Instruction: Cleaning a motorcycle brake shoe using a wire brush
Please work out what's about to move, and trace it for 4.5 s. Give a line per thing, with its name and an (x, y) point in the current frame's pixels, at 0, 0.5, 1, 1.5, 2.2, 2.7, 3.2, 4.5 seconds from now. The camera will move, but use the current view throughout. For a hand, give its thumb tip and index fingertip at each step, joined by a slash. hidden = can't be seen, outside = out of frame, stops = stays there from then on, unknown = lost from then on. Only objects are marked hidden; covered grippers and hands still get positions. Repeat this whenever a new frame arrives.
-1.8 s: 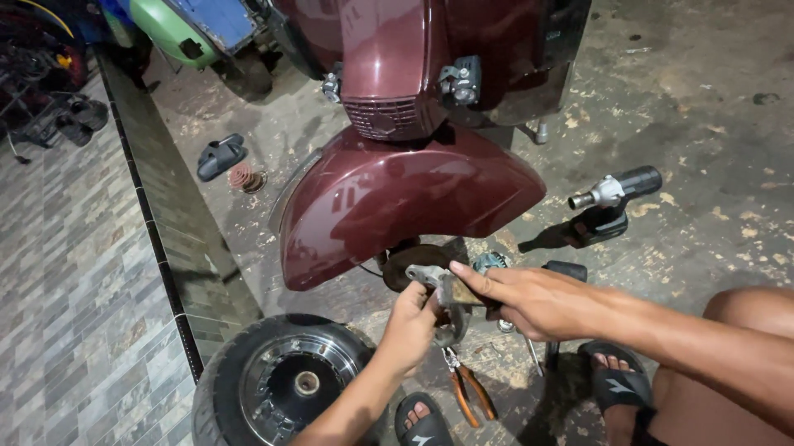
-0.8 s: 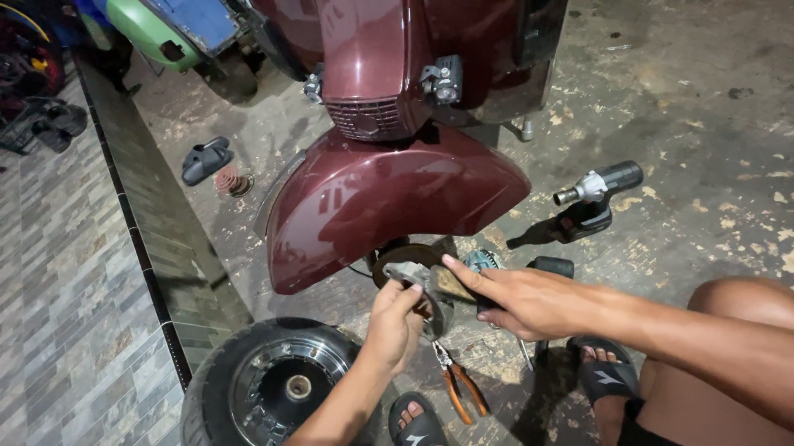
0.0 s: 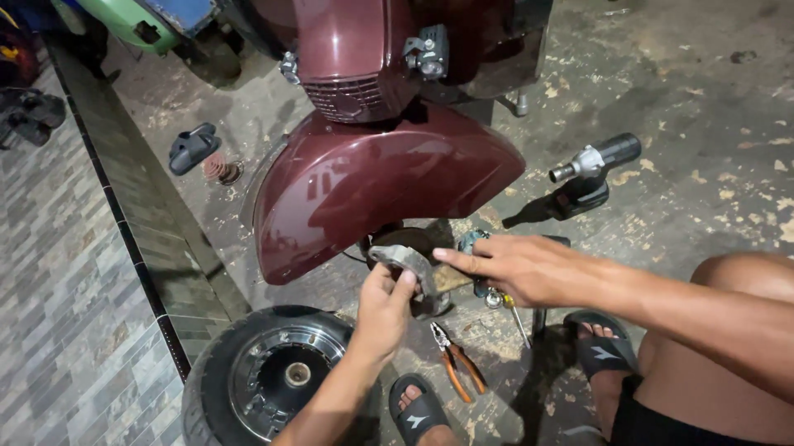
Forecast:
curved metal brake shoe: (417, 270) (417, 265) (403, 252) (404, 257) (401, 260) (393, 256) (405, 257) (404, 259)
left hand: (414, 273)/(416, 267) (416, 266)/(424, 256) (409, 259)/(410, 253) (427, 268)/(423, 258) (414, 273)/(416, 270) (399, 267)/(398, 261) (417, 280)/(421, 267) (424, 285)/(422, 271)
right hand: (490, 273)/(439, 245) (494, 276)/(434, 256) (472, 296)/(441, 234) (477, 286)/(439, 230) (472, 302)/(440, 245) (477, 299)/(442, 241) (477, 299)/(442, 244) (485, 307)/(450, 241)

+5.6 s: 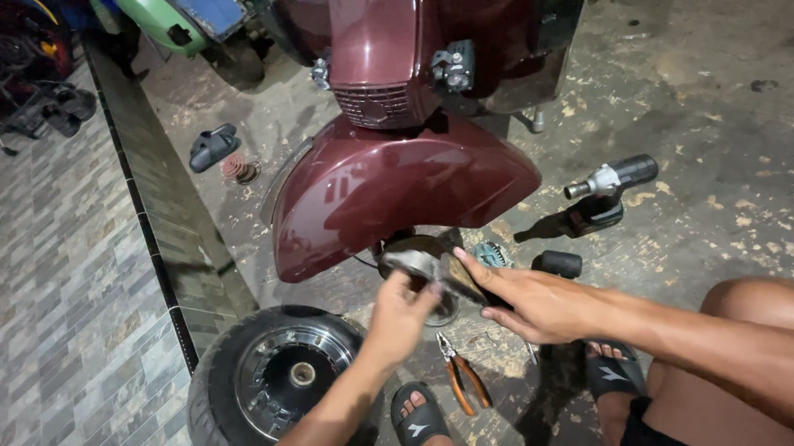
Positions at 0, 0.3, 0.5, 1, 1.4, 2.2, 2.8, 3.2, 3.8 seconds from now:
curved metal brake shoe: (417, 264) (410, 262) (420, 270) (414, 263) (422, 266) (446, 300) (440, 283) (450, 289) (458, 304)
wooden-handled wire brush: (481, 287) (486, 287) (484, 288) (484, 290) (477, 285) (497, 261) (497, 272) (508, 261) (509, 264)
left hand: (439, 289)/(441, 276) (429, 282)/(423, 275) (444, 293)/(438, 288) (434, 282)/(431, 273) (429, 276)/(433, 266) (439, 282)/(448, 288) (433, 279)/(449, 286) (450, 271)/(469, 282) (457, 276)/(480, 288)
right hand: (492, 316)/(462, 251) (492, 309)/(465, 249) (493, 308)/(465, 247) (491, 308)/(461, 252) (492, 294)/(450, 251) (518, 272)/(477, 226) (523, 288)/(463, 251) (492, 275)/(484, 226) (496, 281)/(515, 240)

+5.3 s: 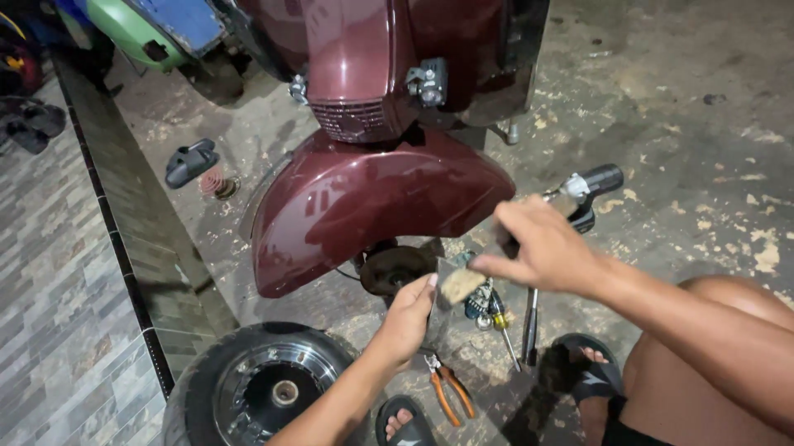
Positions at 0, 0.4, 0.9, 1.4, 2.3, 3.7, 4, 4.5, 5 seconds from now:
curved metal brake shoe: (439, 310) (439, 312) (442, 315) (441, 316) (437, 310) (436, 304) (438, 304) (438, 294) (435, 295)
left hand: (435, 282)/(459, 282) (435, 283)/(462, 284) (435, 285)/(461, 283) (437, 289)/(462, 287) (433, 290)/(455, 284) (428, 282)/(446, 283) (433, 287)/(450, 292) (432, 281)/(451, 287) (423, 272)/(443, 274)
right hand: (475, 267)/(509, 245) (475, 275)/(504, 250) (482, 259)/(515, 239) (475, 273)/(508, 250) (471, 285)/(499, 258) (472, 265)/(502, 250) (471, 278)/(503, 250) (464, 278)/(498, 257) (466, 269)/(498, 251)

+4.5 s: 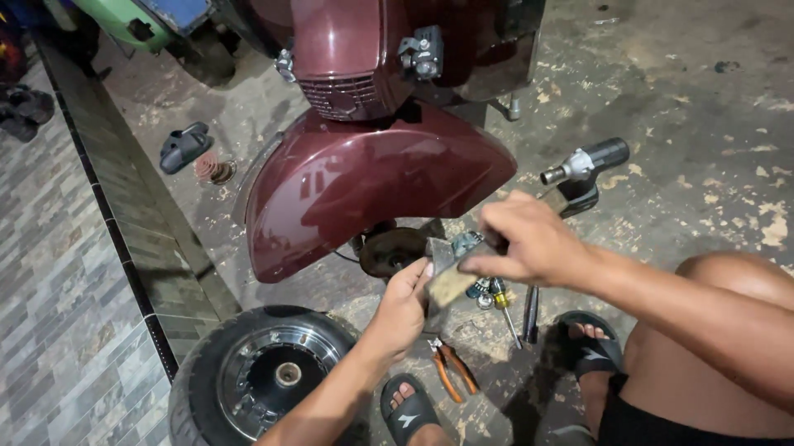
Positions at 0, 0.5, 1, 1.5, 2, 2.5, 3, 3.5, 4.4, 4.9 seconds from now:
curved metal brake shoe: (435, 282) (433, 284) (433, 284) (424, 283) (426, 270) (420, 268) (419, 270) (436, 266) (431, 264) (431, 259)
wooden-handled wire brush: (484, 253) (486, 245) (486, 230) (479, 225) (499, 211) (500, 206) (498, 208) (487, 232) (506, 211) (484, 245)
left hand: (430, 270)/(449, 276) (420, 261)/(440, 262) (422, 264)/(443, 264) (413, 260)/(433, 257) (427, 271)/(442, 260) (415, 262)/(439, 257) (398, 249)/(439, 289) (449, 284)/(447, 269) (453, 303)/(445, 276) (456, 297)/(441, 272)
right hand: (461, 266)/(497, 244) (464, 257)/(497, 238) (471, 238)/(502, 226) (465, 235)/(492, 224) (486, 205)/(512, 206) (490, 197)/(511, 205) (490, 198)/(504, 208) (472, 238)/(492, 232) (491, 221)/(518, 211) (464, 267)/(490, 242)

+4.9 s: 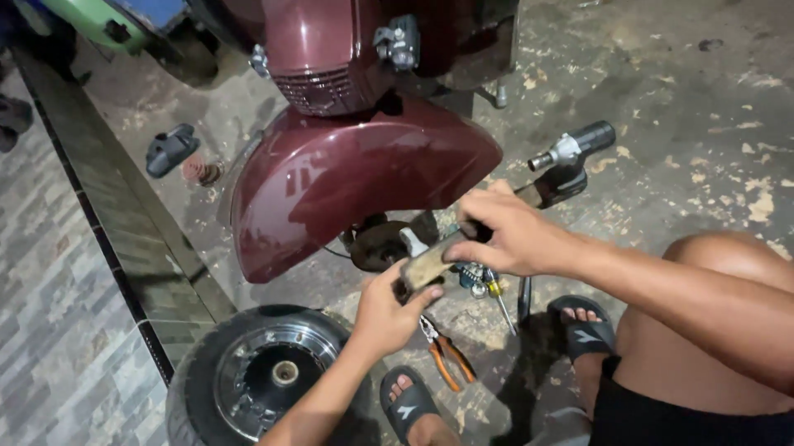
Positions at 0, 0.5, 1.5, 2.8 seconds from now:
wooden-handled wire brush: (466, 238) (489, 206) (469, 218) (458, 254)
left hand: (441, 292)/(426, 267) (439, 295)/(418, 277) (435, 285)/(425, 265) (417, 283)/(422, 268)
right hand: (446, 261)/(472, 235) (471, 224)/(500, 198) (456, 231)/(481, 218) (443, 295)/(464, 259)

